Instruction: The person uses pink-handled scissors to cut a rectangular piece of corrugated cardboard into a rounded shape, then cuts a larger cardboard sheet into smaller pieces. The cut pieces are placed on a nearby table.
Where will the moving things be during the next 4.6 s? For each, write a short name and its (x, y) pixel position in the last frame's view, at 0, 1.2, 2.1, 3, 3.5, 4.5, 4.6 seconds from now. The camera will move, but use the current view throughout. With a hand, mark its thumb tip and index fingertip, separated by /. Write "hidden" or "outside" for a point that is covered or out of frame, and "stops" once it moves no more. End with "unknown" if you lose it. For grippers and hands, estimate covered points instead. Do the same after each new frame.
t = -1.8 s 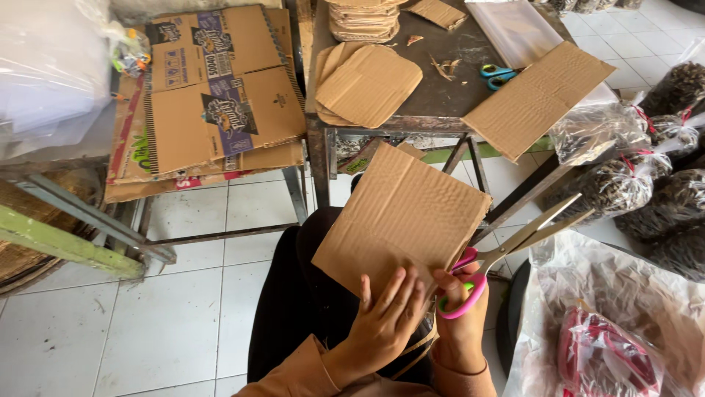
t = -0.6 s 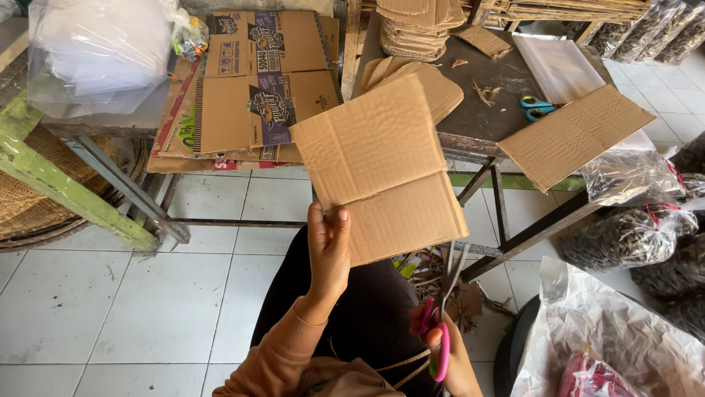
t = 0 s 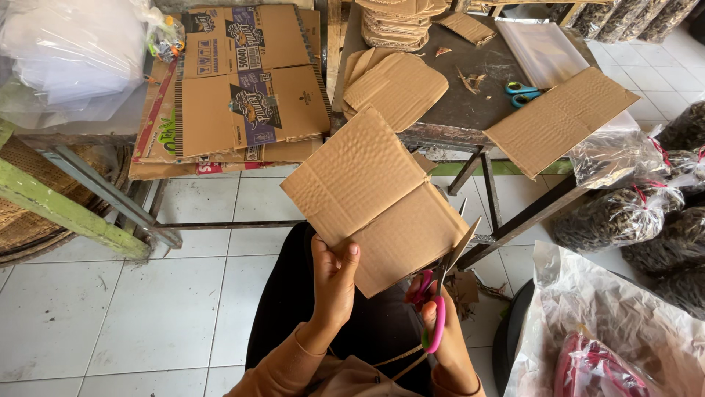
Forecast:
pink-handled scissors: (439, 276) (434, 288) (432, 295) (449, 297) (458, 289) (448, 303) (448, 304)
creased corrugated cardboard piece: (377, 201) (374, 202) (385, 219) (399, 251) (403, 263) (396, 269) (396, 270)
left hand: (353, 246)/(344, 232) (346, 237)/(331, 196) (349, 244)/(342, 209) (357, 267)/(347, 245) (364, 279)/(353, 252) (356, 280)/(349, 259) (356, 280)/(350, 259)
right hand: (431, 308)/(410, 290) (432, 321)/(414, 307) (424, 317)/(414, 305) (444, 315)/(420, 294) (458, 314)/(441, 313) (444, 327)/(434, 285) (442, 327)/(433, 285)

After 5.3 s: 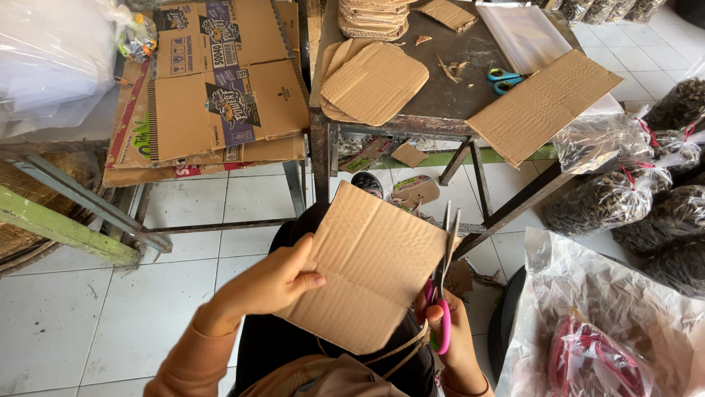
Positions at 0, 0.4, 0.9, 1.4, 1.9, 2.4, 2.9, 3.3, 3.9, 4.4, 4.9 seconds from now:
pink-handled scissors: (441, 278) (437, 284) (471, 257) (462, 259) (429, 272) (431, 273) (428, 279) (432, 276) (413, 294) (419, 290) (429, 290)
creased corrugated cardboard piece: (366, 266) (337, 251) (353, 263) (360, 220) (359, 217) (354, 217) (349, 217) (345, 183) (347, 203) (365, 220) (375, 238)
left hand: (324, 278)/(310, 263) (307, 242)/(324, 212) (329, 237)/(356, 207) (397, 288)/(402, 264) (361, 267)/(360, 283) (357, 272)/(358, 274) (338, 274)/(341, 247) (317, 214)/(315, 230) (305, 218)/(304, 205) (323, 226)/(319, 211) (334, 240)/(329, 239)
right hand: (438, 314)/(418, 309) (427, 317)/(430, 315) (436, 281)/(434, 270) (423, 275)/(420, 274) (424, 306)/(409, 290) (427, 306)/(410, 293) (429, 318)/(413, 304) (429, 310)/(410, 294) (401, 317)/(402, 307) (411, 317)/(397, 311) (423, 309)/(409, 313)

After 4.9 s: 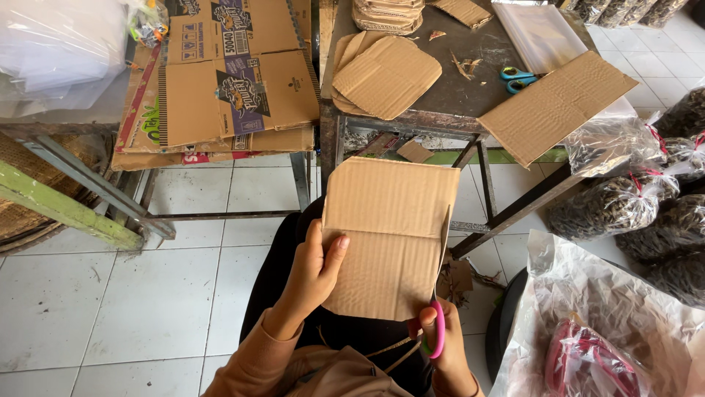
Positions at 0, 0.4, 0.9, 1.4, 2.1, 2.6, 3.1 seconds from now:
pink-handled scissors: (434, 293) (437, 289) (441, 283) (442, 276) (477, 256) (454, 261) (405, 288)
creased corrugated cardboard piece: (386, 238) (387, 250) (385, 261) (365, 267) (360, 279) (349, 214) (329, 214)
left hand: (345, 238)/(339, 236) (350, 252)/(339, 252) (349, 258)/(336, 258) (332, 255)/(317, 254) (345, 234)/(362, 234) (376, 253)/(381, 245) (373, 254)/(377, 248)
right hand: (429, 312)/(413, 316) (431, 307)/(427, 318) (435, 305)/(427, 310) (445, 315)/(422, 302) (440, 276)/(444, 263) (431, 273)/(415, 266) (394, 318)/(386, 301)

